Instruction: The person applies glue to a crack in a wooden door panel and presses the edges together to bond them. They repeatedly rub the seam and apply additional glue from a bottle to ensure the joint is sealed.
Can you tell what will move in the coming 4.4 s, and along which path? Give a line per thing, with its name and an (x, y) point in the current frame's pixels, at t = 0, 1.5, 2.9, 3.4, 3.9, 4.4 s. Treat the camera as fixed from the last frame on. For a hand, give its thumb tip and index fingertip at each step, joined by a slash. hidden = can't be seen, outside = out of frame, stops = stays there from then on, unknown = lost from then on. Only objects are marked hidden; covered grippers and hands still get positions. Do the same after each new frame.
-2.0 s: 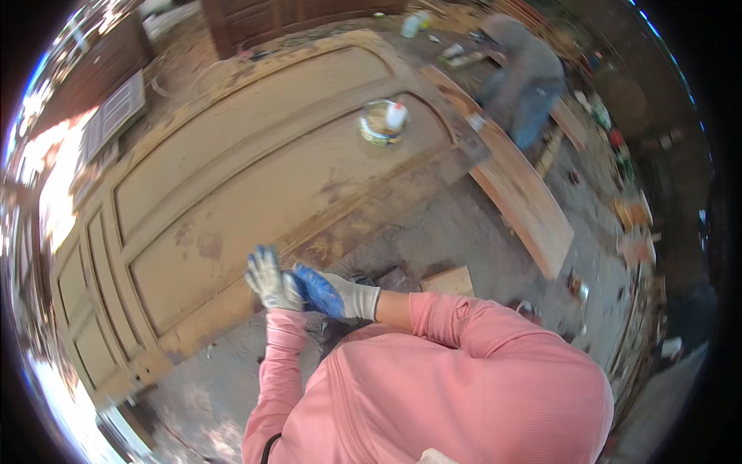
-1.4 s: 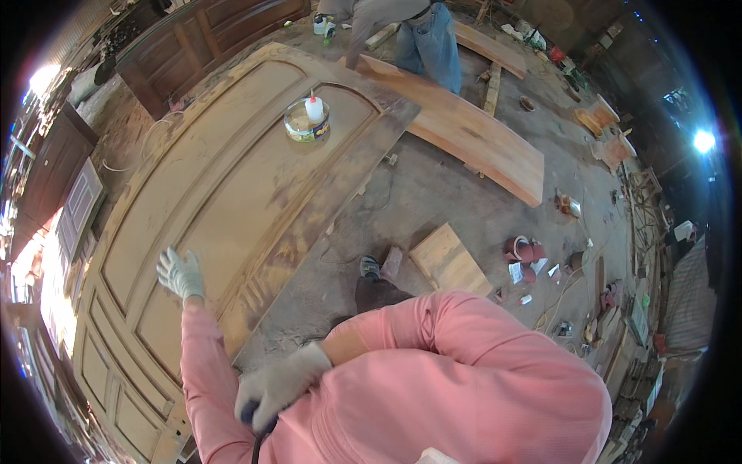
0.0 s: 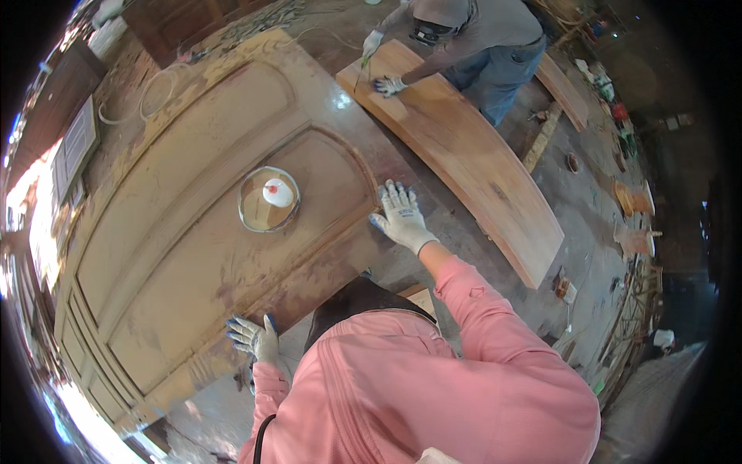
left hand: (267, 317)/(233, 317) (288, 228)/(252, 250) (298, 262)/(273, 272) (332, 257)/(312, 272) (336, 262)/(315, 277) (337, 261)/(316, 279)
right hand: (372, 215)/(383, 186) (317, 172)/(314, 165) (312, 116)/(302, 92) (274, 57)/(275, 39) (280, 68)/(270, 53) (273, 73)/(264, 58)

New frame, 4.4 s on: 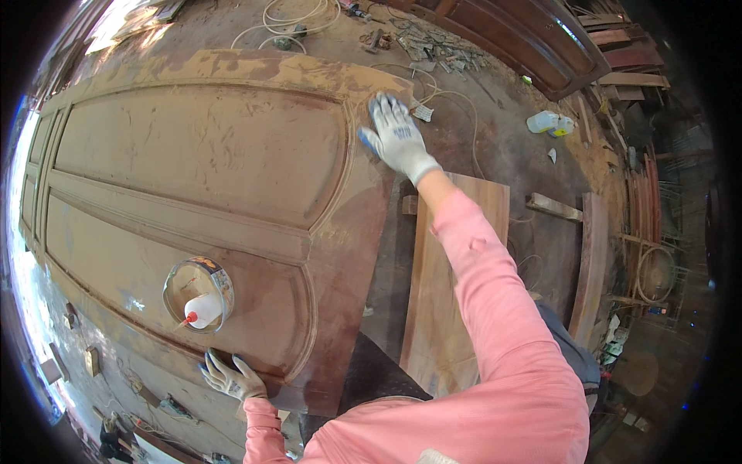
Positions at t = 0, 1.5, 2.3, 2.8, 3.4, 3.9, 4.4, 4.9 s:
left hand: (233, 356)/(207, 351) (231, 355)/(206, 351) (230, 356)/(204, 350) (231, 354)/(206, 349) (233, 352)/(207, 346) (232, 349)/(207, 345) (230, 332)/(206, 329) (234, 330)/(208, 326)
right hand: (357, 132)/(370, 101) (365, 142)/(394, 117) (321, 76)/(346, 54) (355, 124)/(386, 103) (375, 121)/(408, 106) (385, 139)/(408, 132) (401, 323)/(398, 325) (392, 352)/(393, 335)

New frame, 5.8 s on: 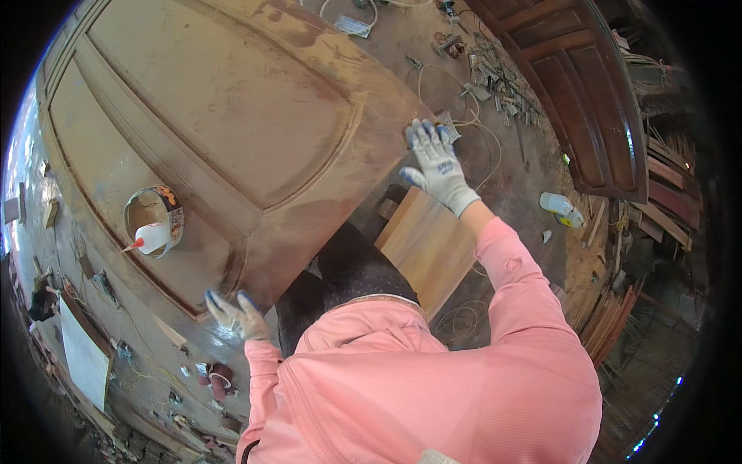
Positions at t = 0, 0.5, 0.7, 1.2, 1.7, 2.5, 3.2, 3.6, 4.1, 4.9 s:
left hand: (238, 293)/(208, 286) (275, 244)/(241, 231) (277, 244)/(241, 231) (272, 259)/(231, 253) (286, 264)/(245, 264) (275, 278)/(241, 278) (214, 249)/(175, 257) (184, 211)/(145, 216) (177, 206)/(144, 215) (249, 269)/(219, 272)
right hand: (405, 165)/(411, 126) (403, 172)/(408, 132) (407, 171)/(412, 130) (382, 173)/(376, 128) (314, 246)/(286, 207) (246, 214)/(248, 208) (179, 200)/(171, 188) (190, 200)/(183, 191) (185, 182)/(189, 176) (281, 209)/(273, 204)

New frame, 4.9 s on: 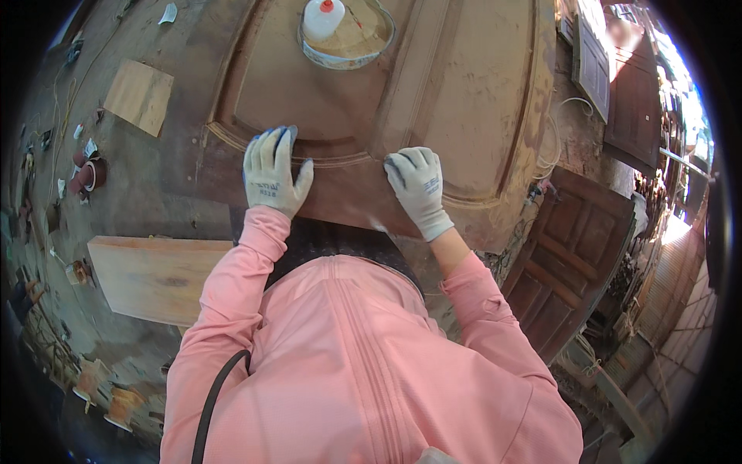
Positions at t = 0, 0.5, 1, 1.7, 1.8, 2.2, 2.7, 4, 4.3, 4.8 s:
right hand: (388, 169)/(391, 160) (371, 201)/(378, 163) (369, 195)/(378, 158) (358, 215)/(373, 171) (359, 204)/(378, 160) (370, 197)/(398, 156) (375, 196)/(393, 159) (349, 221)/(358, 175) (354, 205)/(375, 158) (374, 202)/(400, 164)

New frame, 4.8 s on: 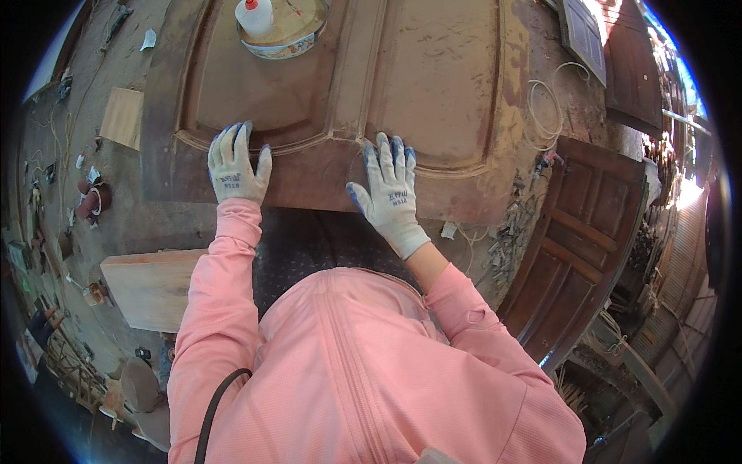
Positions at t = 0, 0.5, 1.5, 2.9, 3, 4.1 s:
right hand: (348, 185)/(369, 142) (357, 174)/(363, 136) (354, 182)/(370, 141) (366, 177)/(370, 140) (366, 177)/(370, 140) (367, 168)/(369, 132)

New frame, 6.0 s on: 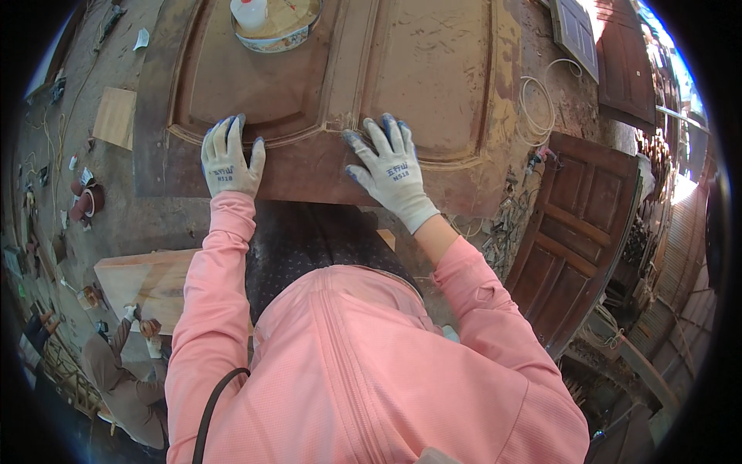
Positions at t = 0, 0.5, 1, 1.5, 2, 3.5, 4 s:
right hand: (352, 169)/(351, 134) (356, 167)/(362, 130) (357, 159)/(359, 126) (356, 150)/(363, 127) (352, 76)/(353, 63) (367, 140)/(366, 126) (372, 157)/(357, 133)

